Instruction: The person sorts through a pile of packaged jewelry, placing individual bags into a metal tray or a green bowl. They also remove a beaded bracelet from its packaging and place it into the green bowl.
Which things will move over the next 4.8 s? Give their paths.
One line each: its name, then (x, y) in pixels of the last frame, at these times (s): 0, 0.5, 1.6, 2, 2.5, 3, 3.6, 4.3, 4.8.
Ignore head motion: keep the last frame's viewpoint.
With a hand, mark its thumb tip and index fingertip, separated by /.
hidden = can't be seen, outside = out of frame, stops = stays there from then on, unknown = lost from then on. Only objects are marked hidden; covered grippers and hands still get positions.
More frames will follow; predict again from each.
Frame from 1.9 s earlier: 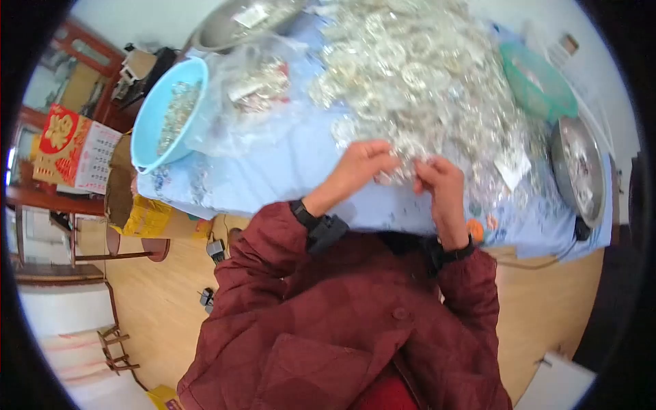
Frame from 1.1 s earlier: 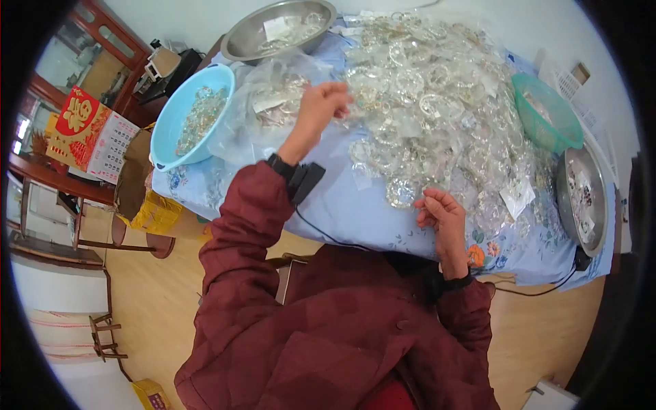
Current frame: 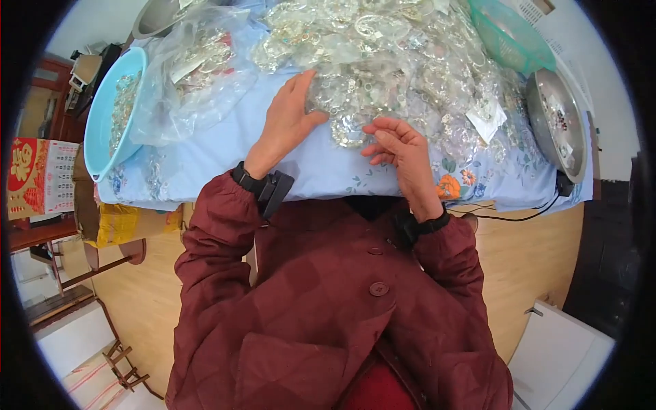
clear bag with jewelry: (327, 94) (328, 97) (357, 121) (446, 84) (446, 58) hidden hidden hidden hidden
clear bag with silver bangle: hidden hidden hidden hidden hidden hidden (341, 4) (373, 67) (365, 86)
left hand: (322, 113)/(312, 75) (321, 115)/(311, 69) (333, 120)/(334, 124) (317, 105)/(318, 111) (320, 106)/(323, 110) (317, 105)/(321, 111) (330, 8)/outside (356, 45)/(359, 37) (345, 76)/(349, 79)

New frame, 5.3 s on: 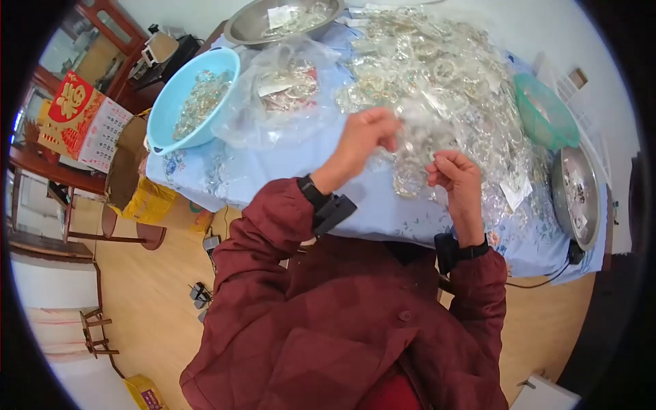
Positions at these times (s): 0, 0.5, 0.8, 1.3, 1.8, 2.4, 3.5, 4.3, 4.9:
clear bag with silver bangle: (418, 123) (383, 106) (332, 12) hidden hidden hidden hidden hidden hidden
clear bag with silver bracelet: hidden hidden (356, 97) (372, 85) (407, 62) (440, 155) (366, 119) hidden hidden
small clear bag with jewelry: hidden hidden hidden hidden hidden hidden hidden (410, 152) (215, 88)
left hand: (396, 123)/(399, 127) (369, 105)/(372, 106) (337, 4)/(342, 7) (367, 65)/(360, 59) (387, 44)/(385, 45) (422, 146)/(423, 154) (364, 103)/(362, 89) (402, 147)/(402, 150) (220, 92)/(227, 89)
right hand: (441, 156)/(435, 155) (437, 184)/(432, 179) (439, 185)/(434, 176) (439, 185)/(434, 177) (441, 185)/(435, 177) (448, 163)/(440, 163) (444, 179)/(439, 176) (431, 177)/(425, 175) (428, 183)/(423, 184)

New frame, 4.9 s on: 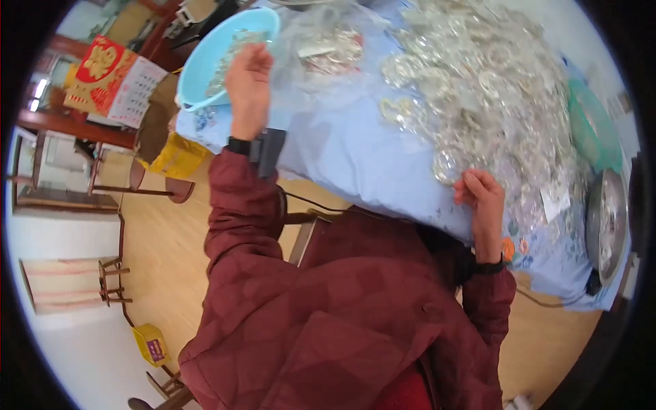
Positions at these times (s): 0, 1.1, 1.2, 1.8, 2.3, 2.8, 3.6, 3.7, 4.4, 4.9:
clear bag with silver charm bracelet: (401, 113) (432, 135) (446, 156) (448, 164) (449, 173) (415, 108) hidden hidden hidden hidden
left hand: (254, 49)/(262, 46) (425, 120)/(429, 129) (438, 138)/(441, 146) (438, 154)/(440, 157) (438, 163)/(436, 169) (405, 101)/(408, 106) (450, 19)/(441, 10) (460, 26)/(449, 10) (456, 33)/(449, 21) (457, 17)/(453, 15)
right hand: (469, 173)/(465, 173) (473, 166)/(464, 163) (471, 166)/(462, 160) (465, 167)/(459, 167) (456, 176)/(453, 174) (471, 179)/(467, 174) stops

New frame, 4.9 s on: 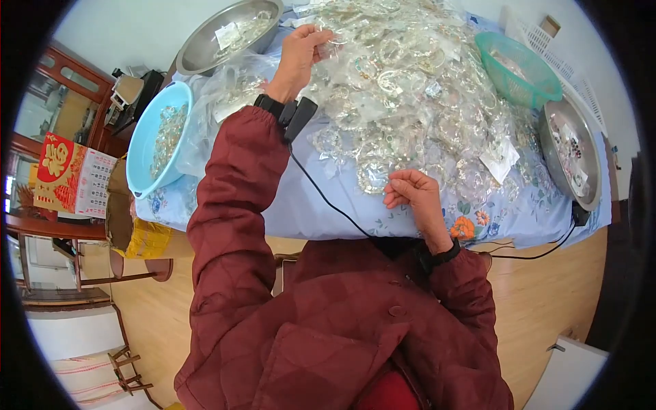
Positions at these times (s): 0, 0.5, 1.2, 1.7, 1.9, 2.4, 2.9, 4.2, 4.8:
clear bag with thin bracelet: (332, 45) (405, 168) (231, 106) (250, 94) hidden hidden hidden hidden hidden
clear bag with silver bracelet: hidden hidden hidden hidden hidden (331, 113) (326, 127) (368, 164) (350, 143)
left hand: (331, 34)/(327, 34) (403, 161)/(395, 159) (225, 115)/(224, 111) (261, 108)/(258, 99) (271, 102)/(266, 95) (328, 127)/(318, 108) (314, 123)/(314, 119) (353, 157)/(358, 158) (325, 141)/(327, 140)

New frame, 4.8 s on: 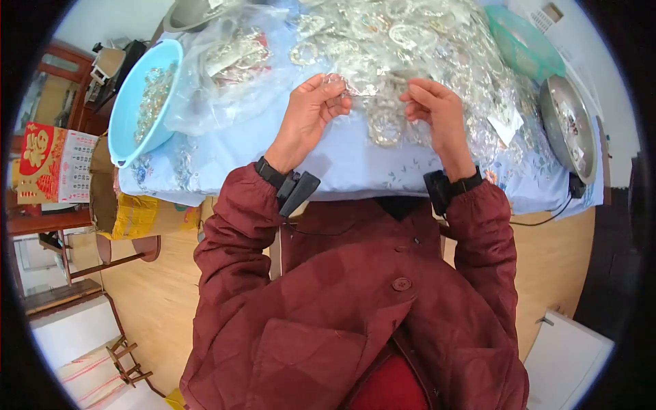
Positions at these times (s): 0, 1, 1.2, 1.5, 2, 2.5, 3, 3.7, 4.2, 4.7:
clear bag with silver bracelet: (367, 88) outside hidden hidden hidden hidden hidden hidden hidden hidden
clear bag with silver bracelet: hidden hidden (307, 23) (318, 25) (311, 28) (370, 73) (389, 97) outside hidden hidden
bagged green and orange beaded bracelet: hidden hidden hidden hidden hidden hidden hidden hidden (357, 41) (335, 56)
left hand: (342, 84)/(343, 84) outside (274, 11)/(272, 7) (312, 31)/(304, 21) (299, 23)/(306, 27) (353, 68)/(358, 68) (374, 97)/(372, 104) outside (355, 29)/(351, 25) (335, 44)/(328, 34)
right hand: (414, 86)/(409, 83) (444, 89)/(438, 83) (443, 89)/(438, 83) (444, 89)/(439, 83) (444, 89)/(438, 83) (426, 82)/(420, 75) (409, 88)/(406, 88) (437, 104)/(432, 106) (426, 107)/(421, 110) unknown

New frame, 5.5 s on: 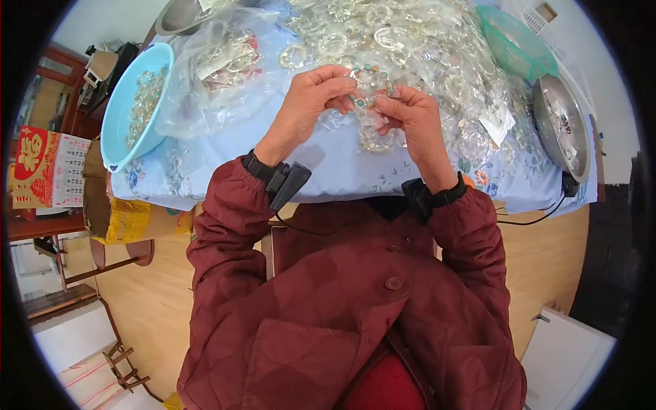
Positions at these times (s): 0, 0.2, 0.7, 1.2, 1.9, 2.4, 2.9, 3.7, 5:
bagged green and orange beaded bracelet: (371, 86) (371, 89) (373, 88) (368, 87) (371, 101) (365, 92) (337, 79) (313, 40) (441, 16)
left hand: (349, 84)/(351, 77) (349, 86)/(354, 84) (349, 88)/(354, 86) (348, 87)/(352, 85) (356, 96)/(357, 99) (342, 84)/(345, 91) (301, 76)/(302, 86) (312, 26)/(312, 23) outside
right hand: (382, 96)/(375, 93) (384, 99)/(380, 98) (383, 99)/(378, 102) (386, 99)/(381, 103) (402, 105)/(397, 109) (412, 93)/(408, 98) (403, 109)/(397, 109) (420, 123)/(414, 122) (433, 121)/(421, 120)

